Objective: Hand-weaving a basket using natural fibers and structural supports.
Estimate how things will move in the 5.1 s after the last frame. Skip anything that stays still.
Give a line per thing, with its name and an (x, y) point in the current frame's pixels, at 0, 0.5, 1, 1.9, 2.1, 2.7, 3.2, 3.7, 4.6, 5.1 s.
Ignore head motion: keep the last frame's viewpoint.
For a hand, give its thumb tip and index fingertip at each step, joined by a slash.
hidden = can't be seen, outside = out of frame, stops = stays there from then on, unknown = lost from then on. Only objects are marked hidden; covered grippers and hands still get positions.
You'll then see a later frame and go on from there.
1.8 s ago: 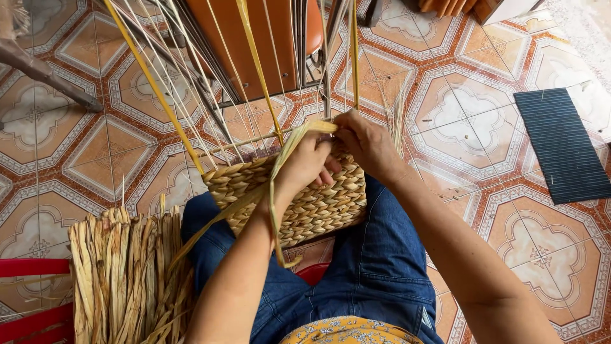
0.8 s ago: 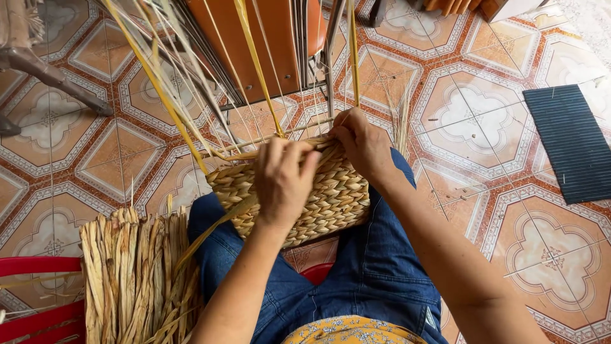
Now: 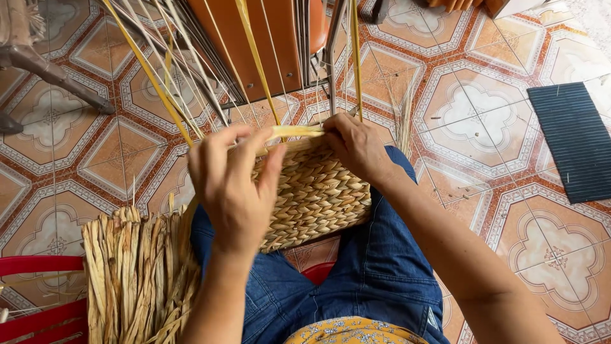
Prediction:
long dried fiber weaving strand: (272, 134) (257, 139) (278, 146) (282, 173) (267, 171) (306, 216) (200, 167) (210, 67) (238, 195) (258, 158)
left hand: (287, 155)/(268, 142) (325, 136)/(326, 133) (332, 129)/(324, 131) (292, 177)/(286, 174) (288, 166)/(273, 153) (310, 254)/(295, 241) (181, 231)/(170, 213) (307, 123)/(311, 105) (300, 169)/(286, 160) (283, 148)/(270, 139)
right hand: (325, 135)/(329, 131) (336, 134)/(336, 125) (341, 129)/(342, 123) (324, 128)/(328, 127) (324, 129)/(328, 127) (328, 153)/(316, 131) (311, 148)/(311, 140) (323, 133)/(324, 127) (314, 131)/(318, 129) (300, 153)/(299, 138)

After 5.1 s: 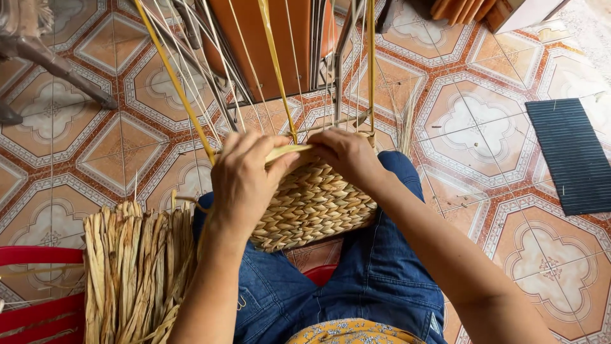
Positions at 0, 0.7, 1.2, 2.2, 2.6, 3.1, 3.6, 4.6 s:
long dried fiber weaving strand: (272, 156) (217, 160) (237, 174) (263, 150) (228, 136) (235, 167) (250, 195) (326, 191)
left hand: (299, 147)/(287, 138) (254, 129)/(294, 125) (284, 165)/(279, 163) (294, 179)/(283, 175) (289, 166)/(287, 163) (292, 145)/(290, 144) (302, 141)/(302, 139) (273, 172)/(277, 171)
right hand: (312, 153)/(312, 139) (315, 136)/(312, 131) (314, 139)/(314, 134) (309, 141)/(309, 131) (312, 138)/(311, 133) (313, 166)/(305, 137) (306, 144)/(306, 130) (308, 147)/(311, 135)

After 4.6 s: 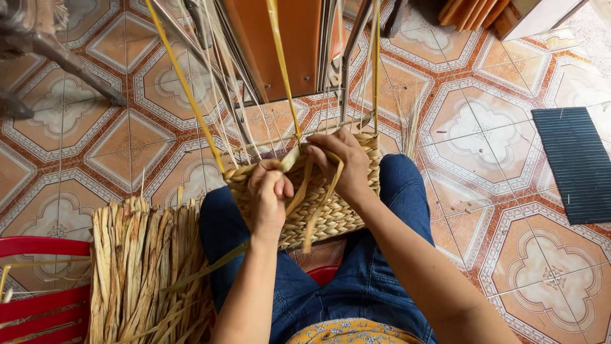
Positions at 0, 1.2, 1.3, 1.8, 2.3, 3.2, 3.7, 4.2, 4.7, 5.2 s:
long dried fiber weaving strand: (329, 191) (289, 164) (291, 164) (262, 180) (242, 198) (230, 175) (204, 207) (216, 175) (199, 167) (183, 170)
left hand: (277, 171)/(281, 170) (268, 172)/(268, 171) (276, 181)/(281, 177) (217, 192)/(226, 196) (328, 219)/(291, 171) (290, 141)/(290, 126) (263, 179)/(236, 136) (272, 181)/(262, 171) (266, 176)/(260, 170) (205, 145)/(239, 151)
right hand: (312, 147)/(315, 136) (343, 149)/(342, 139) (344, 149)/(341, 138) (348, 148)/(343, 136) (331, 145)/(327, 138) (308, 146)/(306, 142) (292, 151)/(289, 145) (302, 137)/(303, 136) (281, 150)/(282, 145) (283, 144)/(281, 141)

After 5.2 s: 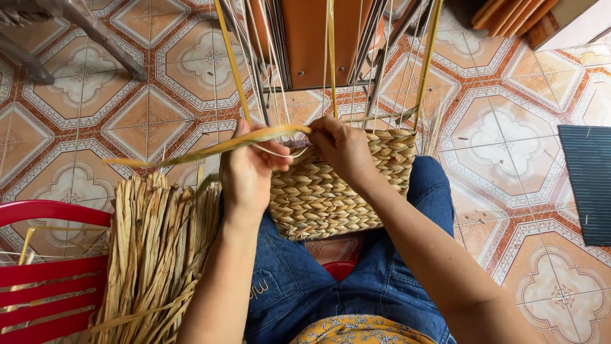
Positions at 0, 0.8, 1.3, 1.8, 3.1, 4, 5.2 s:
long dried fiber weaving strand: (215, 149) (263, 155) (241, 136) (238, 153) (203, 147) (182, 160) (184, 134)
left hand: (242, 126)/(275, 137) (295, 169)/(288, 147) (280, 168)/(269, 163) (261, 124)/(279, 126) (263, 165)/(254, 163) (267, 174)/(264, 156) (256, 151)/(256, 135)
right hand: (314, 135)/(312, 132) (315, 130)/(318, 124) (293, 148)/(296, 140) (307, 135)/(307, 129) (283, 149)/(285, 139) (279, 143)/(280, 137) (275, 144)/(277, 137)

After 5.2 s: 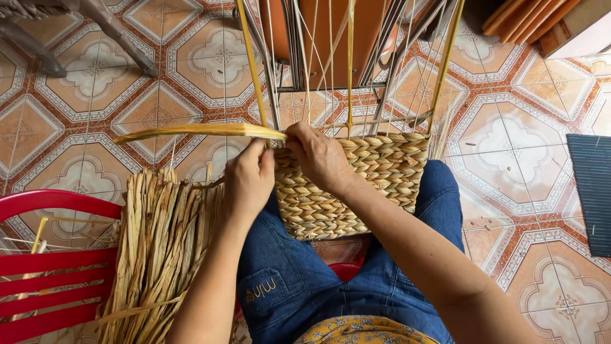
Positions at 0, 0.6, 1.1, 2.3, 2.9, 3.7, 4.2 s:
long dried fiber weaving strand: (200, 129) (178, 159) (268, 165) (242, 104) (280, 139) (217, 155) (222, 159)
left hand: (271, 148)/(271, 133) (261, 149)/(251, 120) (277, 172)/(259, 154) (264, 151)/(273, 145) (258, 149)/(267, 147) (197, 152)/(207, 148) (292, 199)/(282, 194)
right hand: (289, 142)/(292, 135) (282, 146)/(279, 138) (287, 137)/(290, 136) (285, 170)/(278, 145) (312, 163)/(304, 146) (274, 149)/(266, 142) (256, 153)/(265, 145)

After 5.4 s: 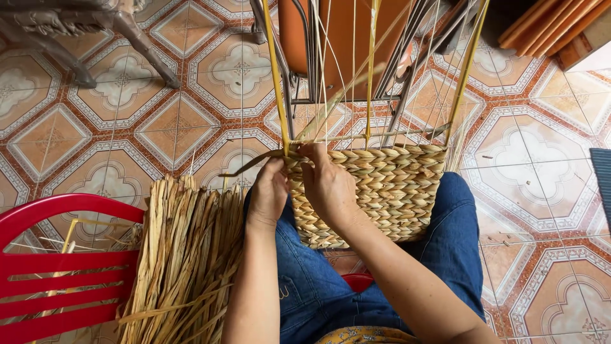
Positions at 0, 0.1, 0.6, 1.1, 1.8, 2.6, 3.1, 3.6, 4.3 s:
long dried fiber weaving strand: (256, 161) (246, 155) (242, 158) (227, 161) (229, 166) (314, 206) (329, 208) (342, 197) (346, 115)
left hand: (277, 157)/(294, 159) (281, 148)/(296, 151) (278, 145)/(299, 149) (280, 149)/(295, 156) (283, 149)/(295, 160) (297, 148)/(294, 147) (296, 148)/(297, 144) (299, 137)/(304, 144) (311, 144)/(310, 143)
right hand: (306, 164)/(307, 149) (305, 164)/(310, 148) (301, 154)/(312, 149) (297, 160)/(302, 156) (308, 172)/(308, 162) (340, 176)/(331, 173) (292, 162)/(292, 152) (352, 155)/(360, 153) (335, 146)/(333, 134)

